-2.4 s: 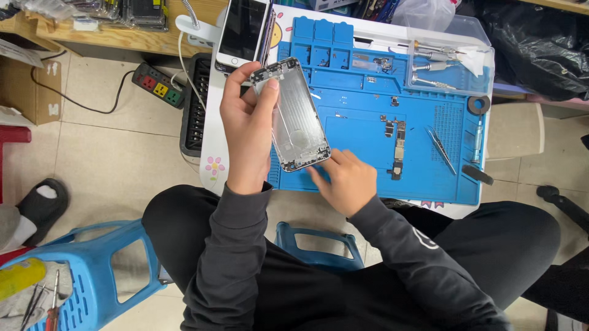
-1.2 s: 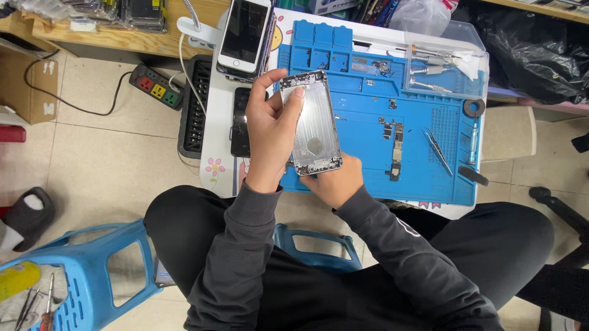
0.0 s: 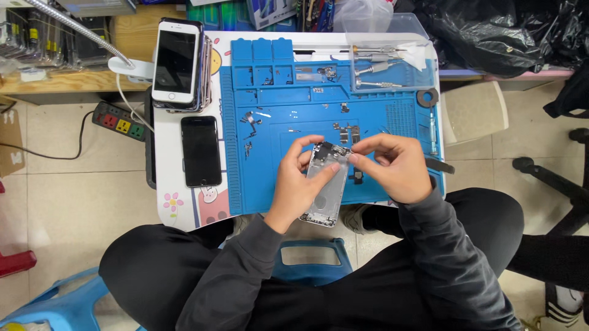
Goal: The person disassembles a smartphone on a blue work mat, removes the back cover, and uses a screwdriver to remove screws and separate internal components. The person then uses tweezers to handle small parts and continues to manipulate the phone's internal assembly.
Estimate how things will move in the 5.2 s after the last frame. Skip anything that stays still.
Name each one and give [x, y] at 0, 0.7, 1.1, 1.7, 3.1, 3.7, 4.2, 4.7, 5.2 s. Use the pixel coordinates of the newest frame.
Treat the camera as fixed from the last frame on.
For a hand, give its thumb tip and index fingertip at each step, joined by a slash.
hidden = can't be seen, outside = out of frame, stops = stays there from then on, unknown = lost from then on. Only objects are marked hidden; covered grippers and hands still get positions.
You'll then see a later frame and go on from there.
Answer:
small black phone component: [327, 153] [326, 157] [325, 157] [323, 155] [313, 156] stops
left hand: [332, 167]/[321, 140] [333, 166]/[325, 141] [328, 163]/[325, 143] [321, 159]/[321, 147] stops
right hand: [354, 157]/[354, 149] [348, 154]/[344, 151] [343, 157]/[343, 159] [343, 157]/[343, 160] [335, 159]/[336, 152] [336, 151]/[334, 147] [334, 154]/[331, 150] [334, 153]/[331, 149] [335, 153]/[334, 146]

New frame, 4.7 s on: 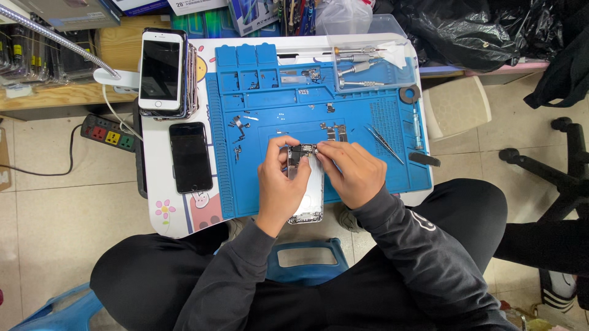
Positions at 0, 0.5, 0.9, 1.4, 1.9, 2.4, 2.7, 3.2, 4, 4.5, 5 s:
left hand: [304, 160]/[298, 145] [305, 159]/[298, 145] [306, 159]/[299, 145] [308, 158]/[302, 146] [304, 154]/[299, 146] [307, 156]/[299, 150] [306, 156]/[300, 150] [306, 155]/[300, 150] [307, 157]/[301, 150] [303, 154]/[306, 144] [308, 158]/[311, 146]
right hand: [320, 152]/[317, 148] [322, 152]/[320, 145] [322, 152]/[319, 146] [325, 153]/[319, 141] [321, 161]/[320, 141] [325, 155]/[323, 139] [326, 156]/[322, 149] [325, 157]/[325, 136] [327, 155]/[318, 144] stops

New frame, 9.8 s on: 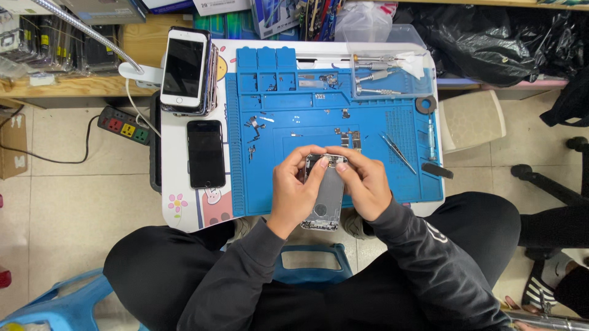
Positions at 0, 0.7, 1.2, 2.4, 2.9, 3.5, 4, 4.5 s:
left hand: [323, 162]/[326, 153] [318, 159]/[327, 140] [323, 162]/[328, 144] [331, 171]/[335, 152] [329, 173]/[334, 155] [333, 172]/[333, 145] [329, 171]/[330, 153] [319, 169]/[320, 149]
right hand: [340, 164]/[327, 152] [347, 159]/[333, 147] [346, 161]/[336, 150] [343, 167]/[337, 160] [338, 171]/[332, 160] [344, 161]/[337, 163] [339, 160]/[331, 159] [337, 163]/[328, 158]

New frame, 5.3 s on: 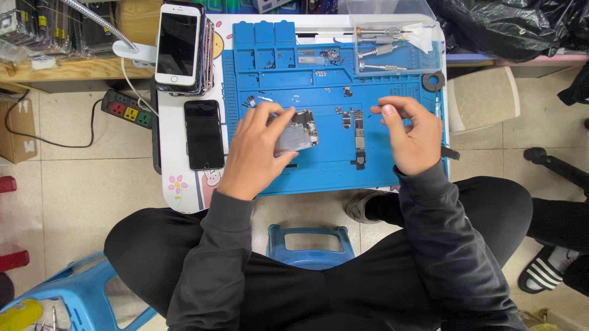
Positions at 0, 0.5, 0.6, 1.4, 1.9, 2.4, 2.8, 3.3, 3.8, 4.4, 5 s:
silver phone back housing: [285, 132] [310, 138] stops
small black phone component: [304, 120] [332, 129] stops
light blue precision screwdriver: [438, 109] [436, 120] [442, 123] [454, 112] [440, 102] [417, 108] [392, 113] [391, 134] [395, 138] [389, 140] [388, 140]
left hand: [290, 153]/[293, 115] [316, 157]/[323, 125] [317, 157]/[323, 126] [290, 144]/[291, 138] [275, 174]/[274, 179] [275, 174]/[273, 180] [302, 153]/[300, 160] [326, 141]/[333, 140] [334, 145]/[340, 145] stops
right hand: [388, 105]/[380, 102] [422, 121]/[420, 116] [427, 122]/[427, 118] [449, 111]/[452, 102] [447, 93]/[435, 98] [427, 99]/[412, 106] [403, 107]/[381, 113] [379, 132]/[373, 131] [366, 137]/[377, 137] stops

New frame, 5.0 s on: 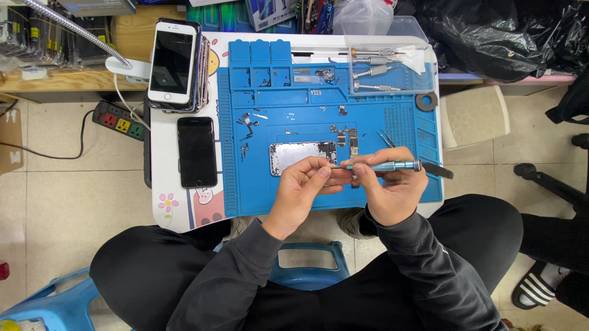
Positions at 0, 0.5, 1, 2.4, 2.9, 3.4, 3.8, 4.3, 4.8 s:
light blue precision screwdriver: [384, 166] [383, 163] [380, 145] [349, 154] [346, 157] [346, 155] hidden hidden hidden
left hand: [330, 169]/[335, 168] [324, 164]/[333, 162] [333, 185]/[327, 169] [324, 187]/[330, 169] [324, 189]/[329, 170] [323, 188]/[328, 169] [324, 188]/[327, 169] [328, 188]/[329, 173] [335, 195]/[330, 171]
right hand: [357, 162]/[371, 163] [359, 158]/[373, 160] [362, 140]/[371, 144] [332, 157]/[339, 155] [330, 158]/[334, 157] [334, 151]/[334, 147] [329, 157]/[332, 155] [329, 158]/[329, 154] [331, 156]/[337, 154]

